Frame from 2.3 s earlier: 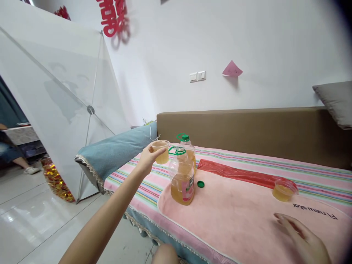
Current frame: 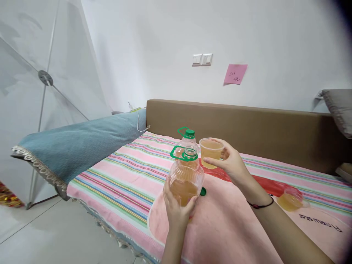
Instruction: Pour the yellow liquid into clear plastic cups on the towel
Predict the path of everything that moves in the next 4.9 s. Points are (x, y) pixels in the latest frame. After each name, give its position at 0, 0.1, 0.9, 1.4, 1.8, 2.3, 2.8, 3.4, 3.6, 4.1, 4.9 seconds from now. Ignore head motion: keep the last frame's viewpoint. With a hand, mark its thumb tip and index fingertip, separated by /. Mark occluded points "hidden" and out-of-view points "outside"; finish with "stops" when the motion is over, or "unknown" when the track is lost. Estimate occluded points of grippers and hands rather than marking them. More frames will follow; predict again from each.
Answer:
clear plastic cup: (211, 153) (210, 153) (208, 154) (207, 153) (208, 153) (208, 152) (208, 150) (208, 149) (208, 148) (207, 147) (206, 145)
right hand: (202, 159)/(208, 141) (202, 159)/(206, 141) (199, 160)/(204, 142) (199, 161)/(202, 142) (200, 161)/(203, 142) (200, 161)/(202, 142) (202, 159)/(201, 141) stops

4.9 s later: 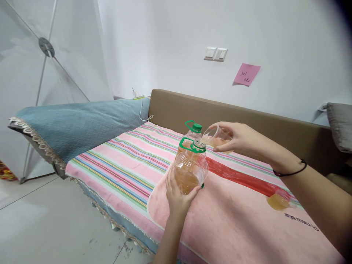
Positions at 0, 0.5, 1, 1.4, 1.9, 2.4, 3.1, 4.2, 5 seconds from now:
clear plastic cup: (216, 138) (216, 136) (215, 135) (212, 132) (205, 134) (199, 137) (222, 149) outside outside
left hand: (195, 184)/(174, 166) (196, 185)/(173, 166) (196, 185)/(173, 166) (196, 185)/(173, 166) (196, 185)/(173, 166) (196, 184)/(173, 166) (170, 174)/(161, 163) unknown
right hand: (213, 147)/(208, 134) (213, 147)/(206, 133) (215, 146)/(205, 131) (215, 143)/(205, 131) (209, 132)/(192, 129) (203, 135)/(191, 145) (239, 150)/(226, 142) outside outside

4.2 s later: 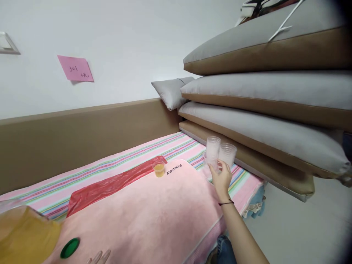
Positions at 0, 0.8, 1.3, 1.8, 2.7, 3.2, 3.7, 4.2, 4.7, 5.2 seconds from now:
clear plastic cup: (212, 161) (210, 169) (210, 169) (210, 169) (210, 169) (210, 169) hidden hidden hidden hidden
clear plastic cup: (159, 169) (159, 169) (159, 169) (158, 170) (167, 200) (145, 216) (31, 232) outside outside outside
right hand: (211, 163)/(216, 160) (217, 174)/(217, 166) (217, 170)/(218, 164) (207, 168)/(206, 178) (157, 215)/(160, 188) (126, 249)/(133, 209) outside outside outside outside

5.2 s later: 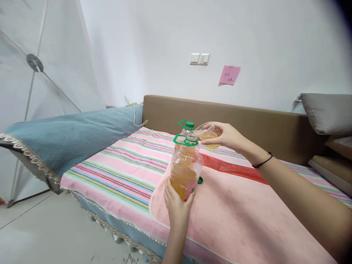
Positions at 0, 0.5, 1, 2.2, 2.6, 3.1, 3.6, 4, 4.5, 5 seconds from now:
clear plastic cup: (208, 136) (210, 134) (209, 132) (207, 129) (207, 128) (205, 127) (198, 129) (193, 130) (207, 133) (269, 178)
right hand: (201, 143)/(201, 131) (202, 142)/(201, 132) (202, 142)/(200, 131) (204, 140)/(199, 128) (203, 139)/(197, 127) (202, 139)/(195, 126) unknown

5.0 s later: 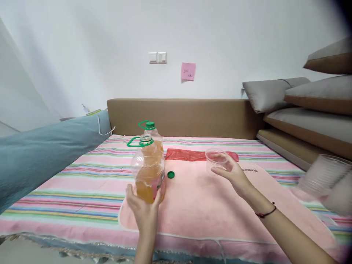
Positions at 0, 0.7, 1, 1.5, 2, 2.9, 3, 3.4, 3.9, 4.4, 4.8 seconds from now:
clear plastic cup: (217, 161) (257, 179) (258, 166) (301, 166) (300, 178) (305, 185) stops
green bottle cap: (171, 175) (171, 175) (171, 175) (171, 175) (171, 175) (171, 175) (171, 175) (171, 162) (170, 136) (142, 133) (144, 137)
left hand: (159, 188)/(131, 183) (272, 192)/(257, 178) (292, 171)/(274, 163) (333, 170)/(318, 159) (332, 183)/(301, 159) (241, 161)/(241, 167) (216, 163)/(214, 166) (185, 173)/(180, 169) (179, 139)/(174, 135) (154, 133)/(143, 132) (156, 140)/(150, 134)
right hand: (211, 167)/(213, 156) (283, 180)/(271, 175) (302, 179)/(285, 176) (330, 186)/(315, 184) (328, 188)/(316, 184) (309, 187)/(310, 193) (304, 189)/(304, 192) (279, 191)/(280, 189) (260, 196)/(260, 192) (253, 198)/(251, 194) (248, 197)/(245, 194)

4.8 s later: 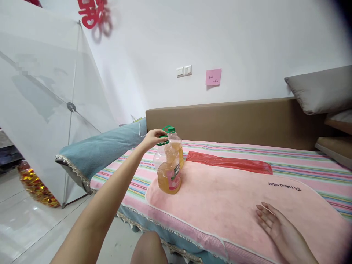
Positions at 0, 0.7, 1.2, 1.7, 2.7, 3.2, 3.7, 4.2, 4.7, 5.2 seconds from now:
left hand: (171, 140)/(167, 135) (168, 138)/(166, 131) (169, 138)/(163, 130) (170, 139)/(164, 131) (182, 137)/(175, 142) (239, 180)/(234, 186) (224, 168)/(229, 192) (224, 173)/(228, 199) (225, 173)/(228, 198) (213, 171)/(222, 182)
right hand: (265, 208)/(264, 205) (263, 207)/(260, 205) (264, 207)/(262, 205) (267, 208)/(264, 206) (278, 209)/(277, 208) (279, 195)/(276, 209) (274, 177)/(262, 201) (276, 182)/(267, 210) (277, 183)/(271, 213) (244, 191)/(241, 184)

